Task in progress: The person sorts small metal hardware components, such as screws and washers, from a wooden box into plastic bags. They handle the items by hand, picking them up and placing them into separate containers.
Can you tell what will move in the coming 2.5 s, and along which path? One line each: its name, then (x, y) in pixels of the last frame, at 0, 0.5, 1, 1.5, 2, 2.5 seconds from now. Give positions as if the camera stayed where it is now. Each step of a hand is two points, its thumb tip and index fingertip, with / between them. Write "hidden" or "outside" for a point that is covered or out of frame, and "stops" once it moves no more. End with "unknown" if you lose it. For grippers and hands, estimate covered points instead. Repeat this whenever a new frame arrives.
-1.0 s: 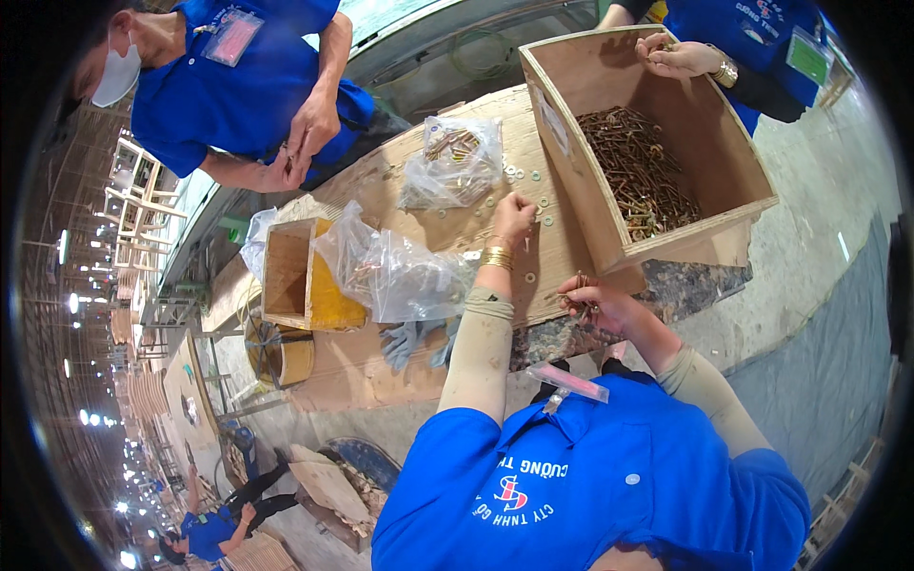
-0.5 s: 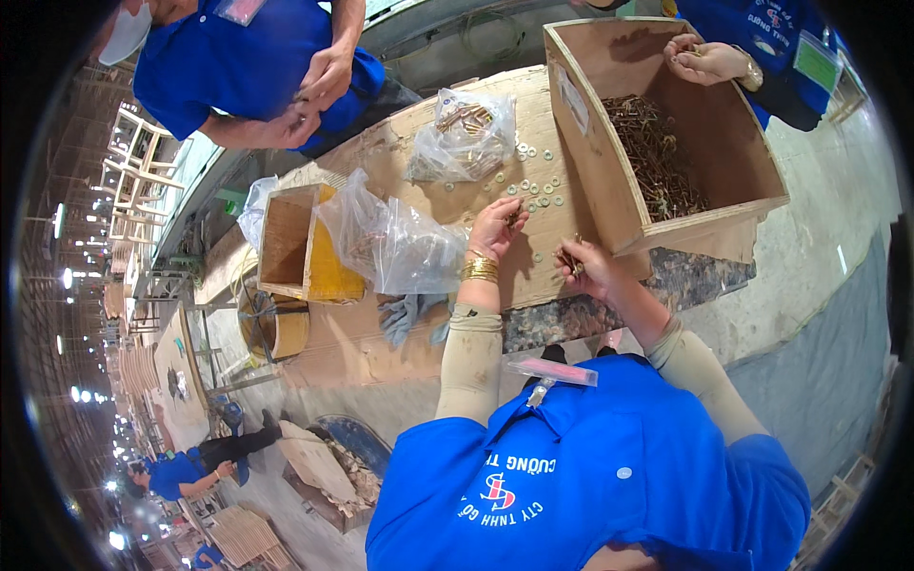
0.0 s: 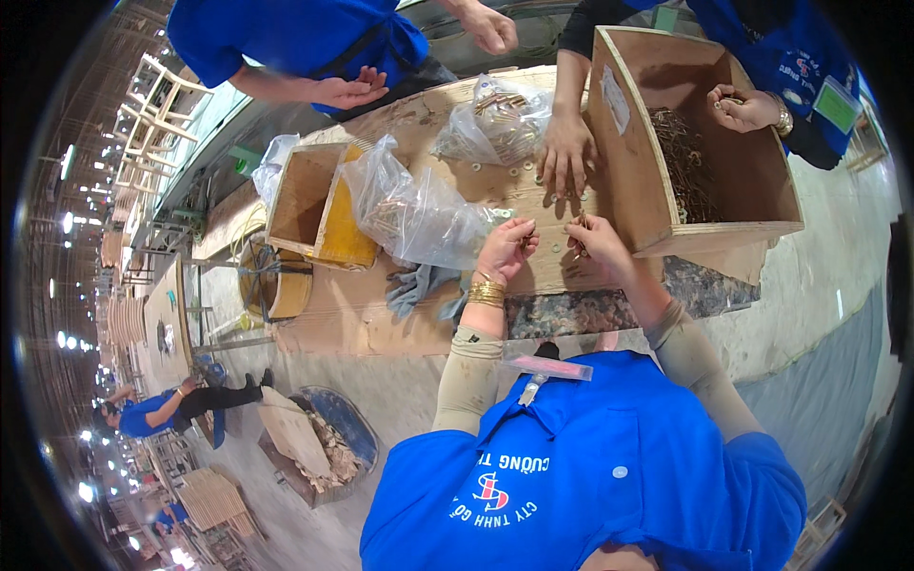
bunch of brass-colored screws: (578, 233) (556, 220) (547, 248) (605, 228) (681, 201) (765, 172)
small metal washers: (527, 236) (521, 252) (513, 272) (503, 296) (579, 234) (672, 152)
left hand: (530, 223)/(530, 224) (535, 233)/(534, 234) (527, 271)/(527, 268) (512, 311)/(513, 302) (591, 282)/(594, 259) (664, 143)/(674, 139)
right hand: (565, 226)/(568, 232) (553, 216)/(554, 224) (537, 266)/(542, 260) (537, 267)/(543, 276) (593, 279)/(597, 278) (754, 158)/(750, 159)

